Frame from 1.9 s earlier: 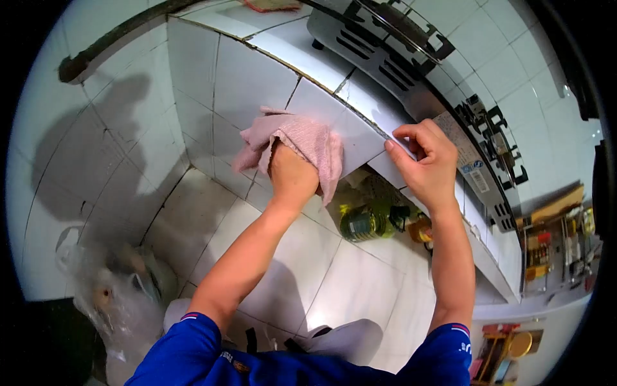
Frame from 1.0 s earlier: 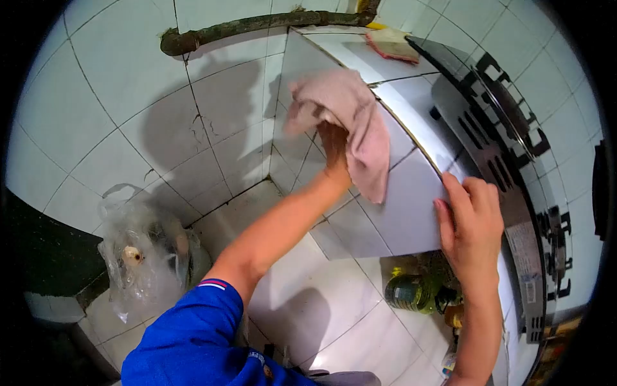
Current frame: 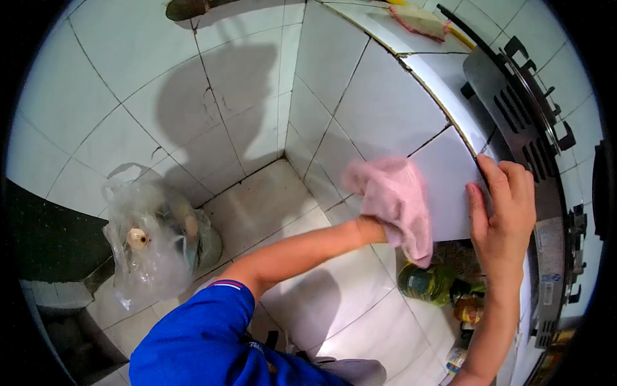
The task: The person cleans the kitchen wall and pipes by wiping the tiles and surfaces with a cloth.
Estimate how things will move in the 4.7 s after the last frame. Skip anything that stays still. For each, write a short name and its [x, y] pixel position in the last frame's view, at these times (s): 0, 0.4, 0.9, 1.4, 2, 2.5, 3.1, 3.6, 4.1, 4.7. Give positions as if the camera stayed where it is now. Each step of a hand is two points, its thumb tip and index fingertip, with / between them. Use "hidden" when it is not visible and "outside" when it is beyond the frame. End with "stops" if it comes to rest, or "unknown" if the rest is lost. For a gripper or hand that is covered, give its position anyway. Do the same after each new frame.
pink cloth: [395, 201] [321, 123] [298, 131] [295, 142] [291, 161] [288, 163] [306, 193] [329, 227] [317, 204] [311, 198]
left hand: [405, 224]/[408, 199] [360, 122]/[347, 105] [328, 152]/[319, 145] [316, 147]/[309, 147] [308, 166]/[300, 166] [306, 175]/[301, 174] [319, 197]/[313, 192] [334, 215]/[330, 207] [325, 204]/[320, 195] [319, 197]/[316, 194]
right hand: [479, 187]/[484, 158] [480, 185]/[482, 157] [480, 184]/[482, 156] [487, 187]/[487, 157] [505, 198]/[507, 168] [504, 200]/[509, 169] [494, 193]/[501, 163] [499, 192]/[504, 163] [503, 191]/[509, 162] [507, 190]/[510, 163]

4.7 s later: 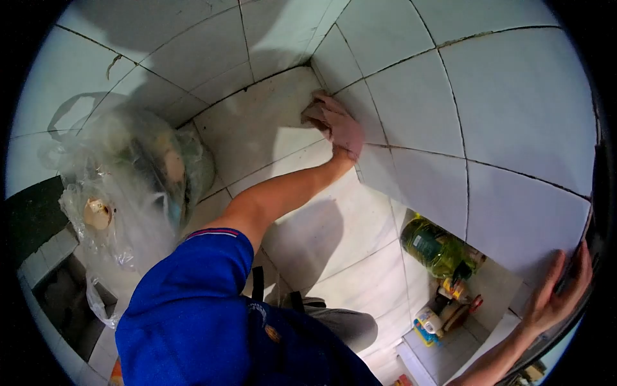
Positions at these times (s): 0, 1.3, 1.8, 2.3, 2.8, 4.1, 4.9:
pink cloth: [335, 123] [369, 165] [458, 136] [469, 175] [497, 112] [577, 119] [402, 318]
left hand: [347, 124]/[343, 119] [364, 149]/[364, 136] [446, 201]/[453, 188] [489, 205]/[492, 192] [515, 165]/[533, 153] [574, 160]/[580, 148] [378, 337]/[394, 324]
right hand: [567, 260]/[583, 245] [565, 251]/[582, 237] [564, 269]/[583, 264] [565, 271]/[584, 264] [564, 267]/[586, 259] [564, 277]/[581, 276] [406, 301]/[395, 287]

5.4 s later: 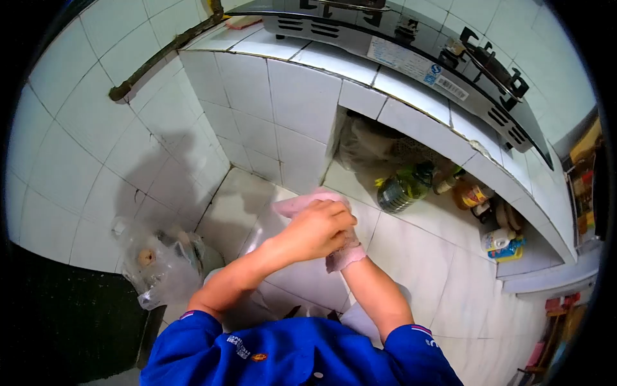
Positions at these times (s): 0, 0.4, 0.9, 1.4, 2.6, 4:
pink cloth: [326, 214] [384, 184] [369, 137] [404, 145] [376, 193] [352, 221]
left hand: [341, 239]/[351, 229] [381, 225]/[386, 187] [350, 185]/[336, 144] [362, 216]/[365, 162] [364, 259]/[386, 224] [338, 234]/[340, 220]
right hand: [303, 210]/[306, 209] [392, 182]/[378, 171] [344, 132]/[344, 114] [355, 136]/[364, 118] [356, 181]/[357, 170] [336, 216]/[329, 200]

